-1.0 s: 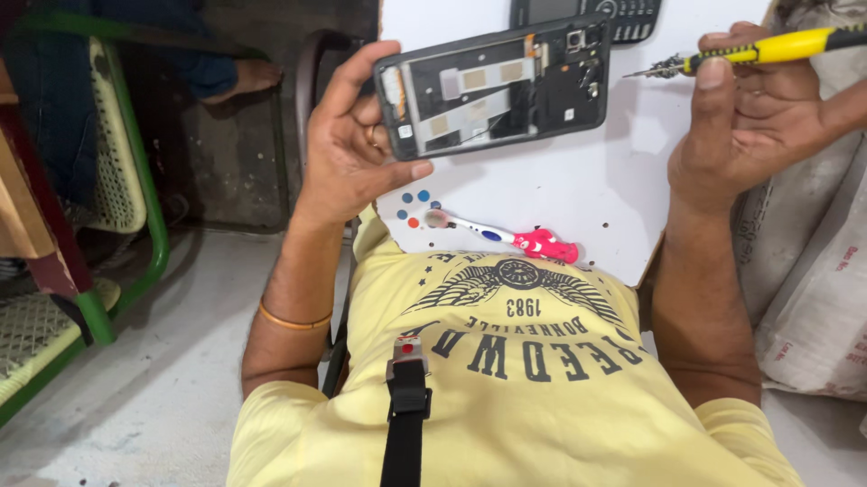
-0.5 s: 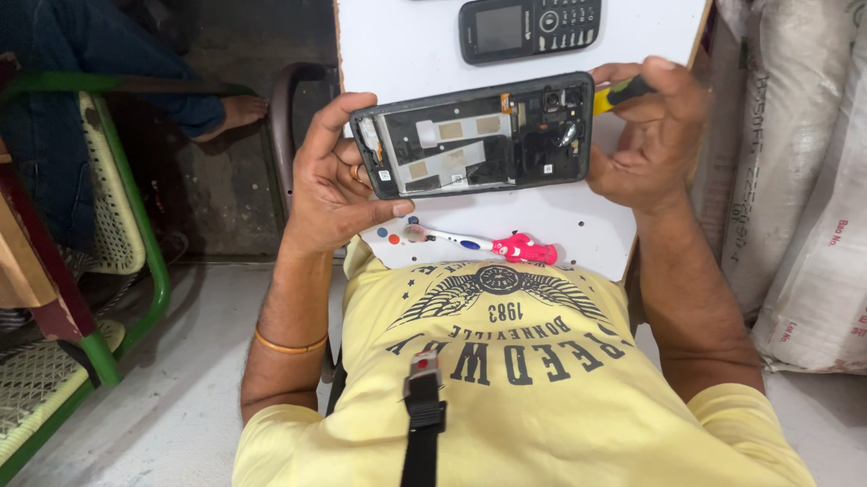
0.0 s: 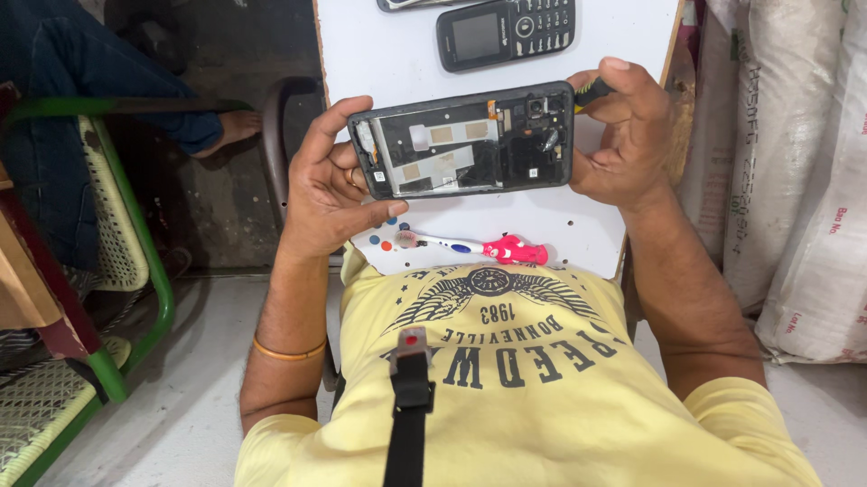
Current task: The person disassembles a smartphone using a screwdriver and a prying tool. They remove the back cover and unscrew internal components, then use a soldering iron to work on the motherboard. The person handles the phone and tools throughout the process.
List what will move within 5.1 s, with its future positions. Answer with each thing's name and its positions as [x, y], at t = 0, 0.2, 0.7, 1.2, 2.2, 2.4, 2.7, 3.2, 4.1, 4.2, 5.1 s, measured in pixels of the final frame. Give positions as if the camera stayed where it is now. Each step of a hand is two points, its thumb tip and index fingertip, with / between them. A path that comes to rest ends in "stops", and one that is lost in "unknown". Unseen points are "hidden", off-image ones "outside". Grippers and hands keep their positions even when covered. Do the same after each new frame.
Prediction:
yellow and black screwdriver: [580, 99] [576, 100] [576, 97] [573, 95] [576, 88] [577, 88] [575, 91] [575, 96] [574, 102] [574, 101] [636, 60]
right hand: [535, 134]/[611, 62] [536, 132]/[607, 64] [533, 138]/[609, 62] [532, 131]/[610, 59] [539, 121]/[621, 44] [542, 120]/[623, 52] [548, 119]/[627, 47] [544, 124]/[624, 57] [537, 130]/[617, 62] [535, 131]/[619, 60] [600, 81]/[737, 25]

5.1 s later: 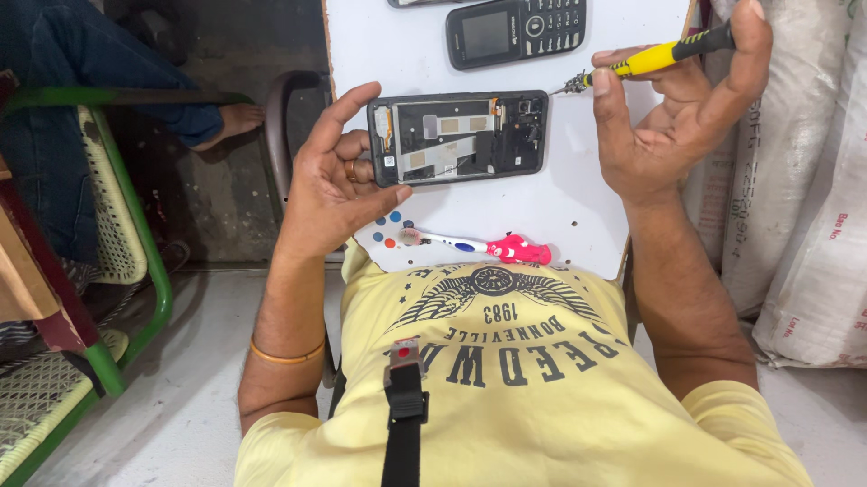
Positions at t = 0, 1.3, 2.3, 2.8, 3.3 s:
opened black smartphone: [458, 138] [455, 135] [330, 82] [483, 99] [482, 117]
yellow and black screwdriver: [646, 61] [597, 88] [521, 3] outside outside
left hand: [406, 189]/[376, 85] [406, 185]/[373, 80] [267, 141]/[213, 74] [398, 164]/[340, 95] [393, 127]/[375, 91]
right hand: [608, 81]/[750, 27] [568, 92]/[653, 65] [593, 18]/[565, 13] [540, 118]/[591, 25] [526, 142]/[572, 98]

